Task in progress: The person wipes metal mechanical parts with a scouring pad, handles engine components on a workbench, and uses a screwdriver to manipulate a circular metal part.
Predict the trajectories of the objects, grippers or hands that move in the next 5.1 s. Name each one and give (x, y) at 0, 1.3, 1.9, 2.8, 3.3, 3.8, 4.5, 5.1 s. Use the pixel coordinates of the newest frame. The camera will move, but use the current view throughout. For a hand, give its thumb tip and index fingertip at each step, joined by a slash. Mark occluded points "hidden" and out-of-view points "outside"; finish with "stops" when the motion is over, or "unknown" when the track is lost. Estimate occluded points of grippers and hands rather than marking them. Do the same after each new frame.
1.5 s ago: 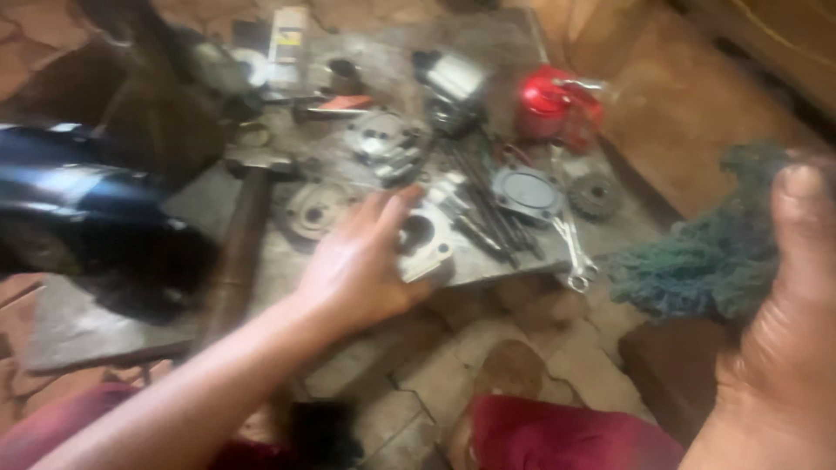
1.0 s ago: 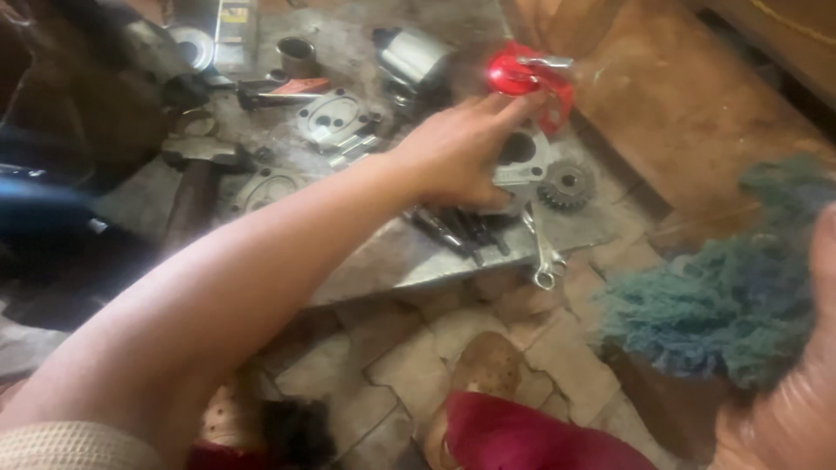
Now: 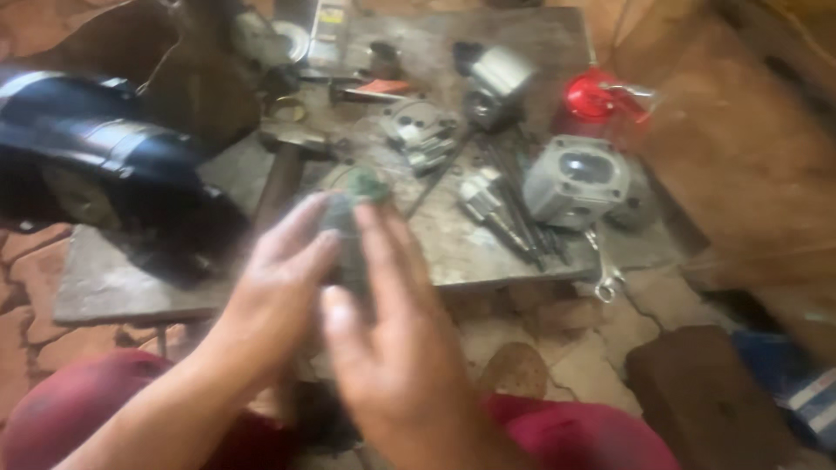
green scouring pad: (353, 228) (413, 167) (352, 204) (358, 190) (328, 246) (478, 225) (394, 217) (431, 267)
round flanged metal cover with oval groove: (349, 196) (349, 196) hidden hidden (344, 255) (387, 267) (380, 278) (355, 265)
left hand: (347, 240)/(363, 197) (218, 230)/(204, 179) (185, 244)/(185, 192) (203, 222)/(234, 193) (245, 213)/(350, 218) (276, 218)/(372, 210) (284, 224)/(362, 223) (251, 215)/(320, 211)
right hand: (347, 290)/(373, 202) (389, 182)/(419, 132) (341, 227)/(365, 168) (338, 221)/(359, 159) (318, 300)/(332, 200) (487, 233)/(485, 190) (425, 249)/(402, 201) (418, 259)/(421, 216)

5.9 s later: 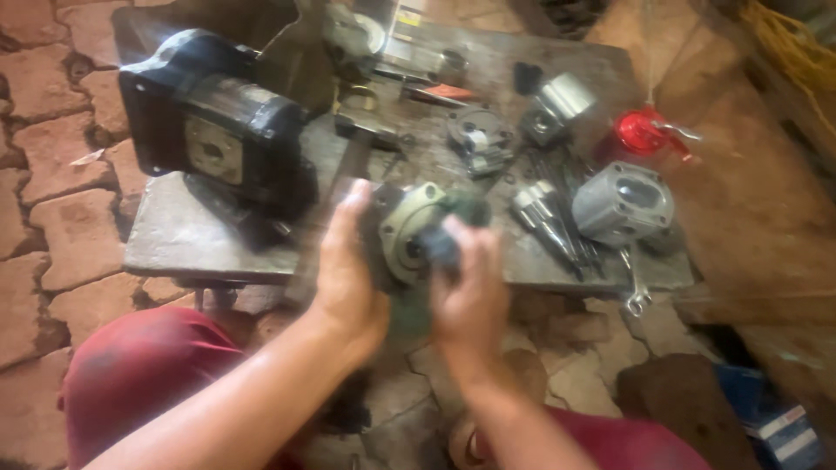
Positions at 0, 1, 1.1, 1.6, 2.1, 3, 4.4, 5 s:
silver metal pump housing: (623, 205) (623, 205) (623, 205) (623, 205) (623, 205) (623, 205) (610, 193) (662, 208)
green scouring pad: (447, 248) (475, 273) (497, 261) (461, 280) (461, 280) (463, 246) (474, 260) (474, 260)
round flanged metal cover with oval groove: (413, 235) (405, 238) (411, 239) (401, 239) (397, 239) (392, 236) (388, 242) (388, 242)
left hand: (356, 190)/(391, 187) (336, 192)/(383, 191) (341, 195)/(387, 194) (359, 199)/(385, 207) (359, 204)/(359, 219) (375, 213)/(373, 224) (382, 257)/(377, 279) (380, 257)/(377, 277)
right hand: (436, 250)/(445, 214) (495, 254)/(492, 248) (484, 255)/(484, 247) (476, 298)/(483, 259) (474, 292)/(483, 249) (477, 268)/(489, 230) (584, 198)/(645, 181) (640, 204)/(707, 199)

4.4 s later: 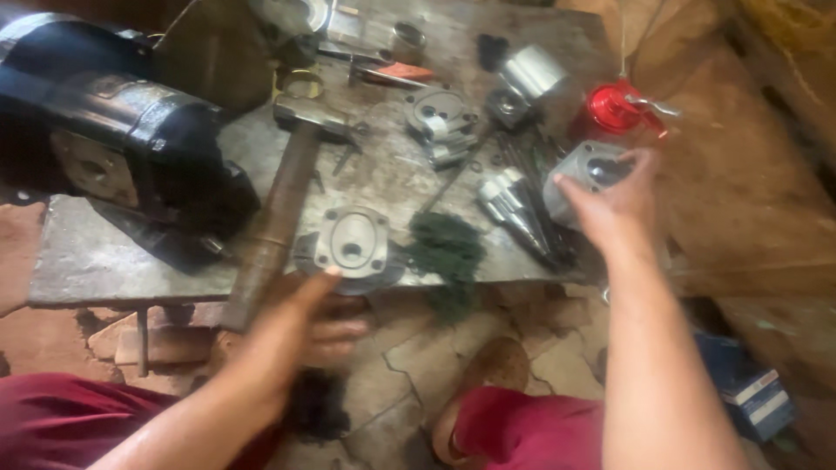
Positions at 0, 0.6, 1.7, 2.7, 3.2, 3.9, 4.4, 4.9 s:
silver metal pump housing: (589, 179) (646, 191) stops
round flanged metal cover with oval groove: (351, 244) (351, 244) (351, 244) (351, 244) (355, 259) (379, 284) (384, 283) (390, 297)
green and yellow screwdriver: hidden hidden hidden (592, 64) (428, 198) (439, 246) (422, 280) (409, 251)
left hand: (333, 272)/(336, 291) (331, 272)/(336, 289) (317, 290)/(325, 296) (330, 303)/(310, 297) (359, 331)/(322, 226) (381, 341)/(345, 236) (385, 339)/(337, 238) (381, 350)/(350, 250)
right hand: (562, 183)/(628, 160) (623, 185)/(696, 176) (518, 156)/(545, 157) (615, 38)/(625, 8) (460, 166)/(469, 120) (471, 242)/(487, 196) (443, 280)/(461, 235) (397, 263)/(402, 201)

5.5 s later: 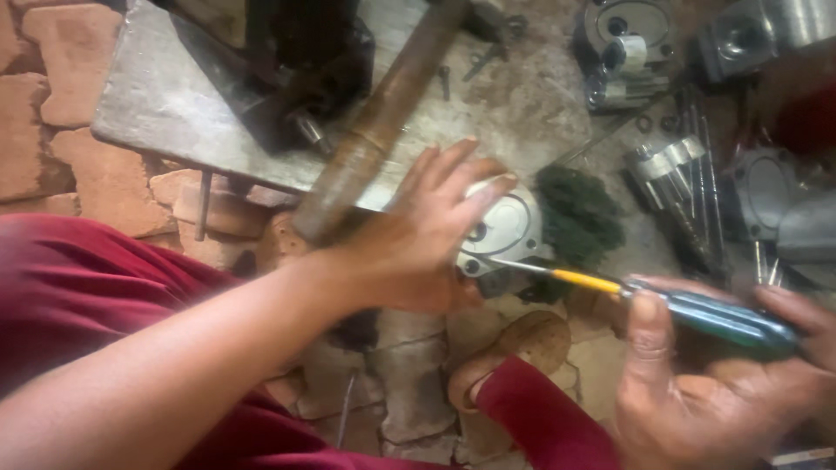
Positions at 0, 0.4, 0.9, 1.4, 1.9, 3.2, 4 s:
round flanged metal cover with oval groove: (499, 227) (493, 219) (494, 214) (500, 214) (497, 211) (496, 205) (497, 192)
green and yellow screwdriver: (640, 294) (638, 289) (623, 235) (606, 260) (631, 247) (615, 290) (540, 264)
left hand: (473, 296)/(508, 167) (482, 279)/(486, 130) (470, 273)/(479, 123) (473, 274)/(483, 132) (470, 266)/(484, 133) (458, 247)/(484, 133) (487, 252)/(462, 120)
right hand: (655, 316)/(764, 310) (652, 318)/(756, 315) (634, 262)/(676, 237) (567, 258)/(607, 254) (655, 260)/(739, 240) (623, 316)/(655, 282) (563, 314)/(556, 263)

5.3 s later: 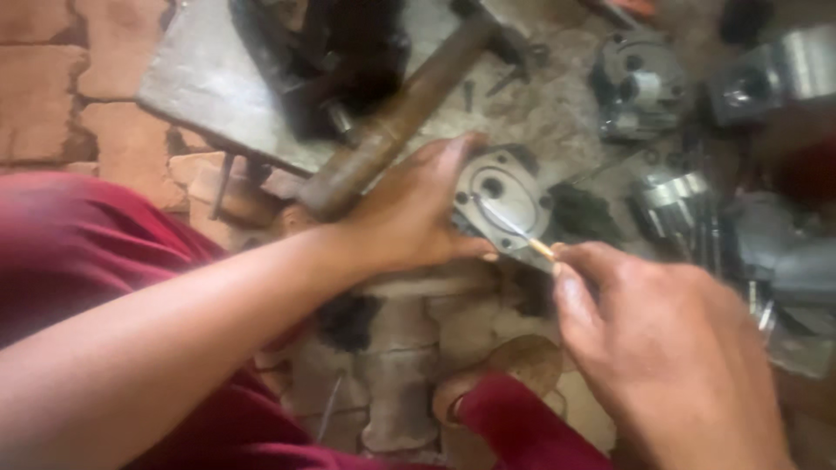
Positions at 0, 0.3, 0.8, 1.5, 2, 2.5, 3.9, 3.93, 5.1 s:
green scouring pad: (579, 222) (579, 222) (579, 222) (579, 222) (579, 222) (579, 222) (484, 251) (483, 257) (504, 251)
round flanged metal cover with oval groove: (502, 200) (500, 198) (503, 194) (500, 188) (507, 188) (505, 185) (516, 183) stops
green and yellow screwdriver: (547, 252) (560, 253) (543, 205) (576, 184) (595, 215) (634, 241) (835, 244) (833, 247) (810, 257)
left hand: (491, 252)/(482, 133) (489, 251)/(480, 132) (491, 248)/(481, 124) (490, 243)/(477, 114) (479, 242)/(484, 116) (491, 253)/(494, 113) (452, 279)/(481, 241) (450, 283)/(479, 245) (476, 275)/(503, 241)
right hand: (558, 261)/(564, 242) (579, 269)/(583, 263) (557, 216)/(619, 265) (578, 196)/(614, 198) (590, 239)/(619, 222) (648, 275)/(703, 255) outside outside outside

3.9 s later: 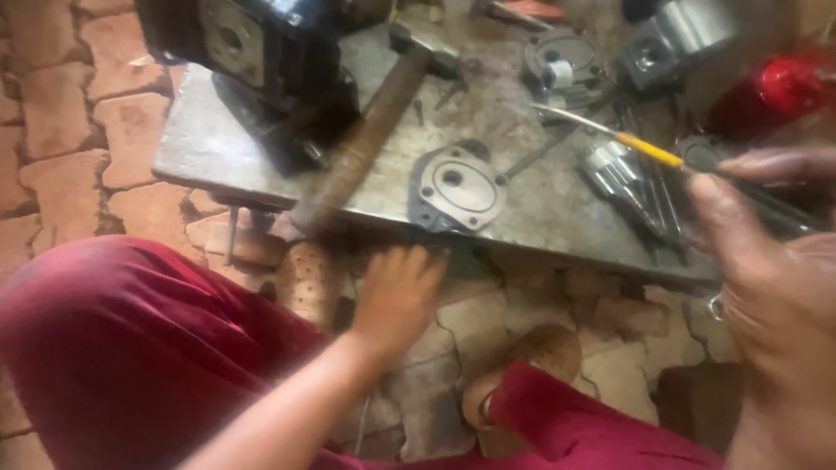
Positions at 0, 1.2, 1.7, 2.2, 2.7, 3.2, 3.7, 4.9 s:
green scouring pad: (457, 258) (470, 247) (480, 288) (580, 223) (548, 230) stops
round flanged metal cover with oval groove: (460, 187) (460, 187) (460, 187) (460, 187) (458, 198) (440, 211) (436, 206) (427, 214)
green and yellow screwdriver: (688, 167) (672, 178) (681, 179) (670, 184) (612, 190) (513, 207) (484, 196) (415, 151)
left hand: (435, 289)/(451, 249) (454, 274)/(466, 238) (468, 319)/(465, 288) (544, 260)/(529, 186) (466, 247)/(445, 143) (449, 260)/(412, 159) (447, 258)/(413, 165) (442, 267)/(409, 168)
right hand: (705, 195)/(743, 179) (694, 193)/(718, 185) (703, 192)/(731, 184) (689, 195)/(726, 185) (618, 200)/(665, 168) (521, 221)/(539, 196) (497, 208)/(509, 183) (505, 31)/(467, 90)

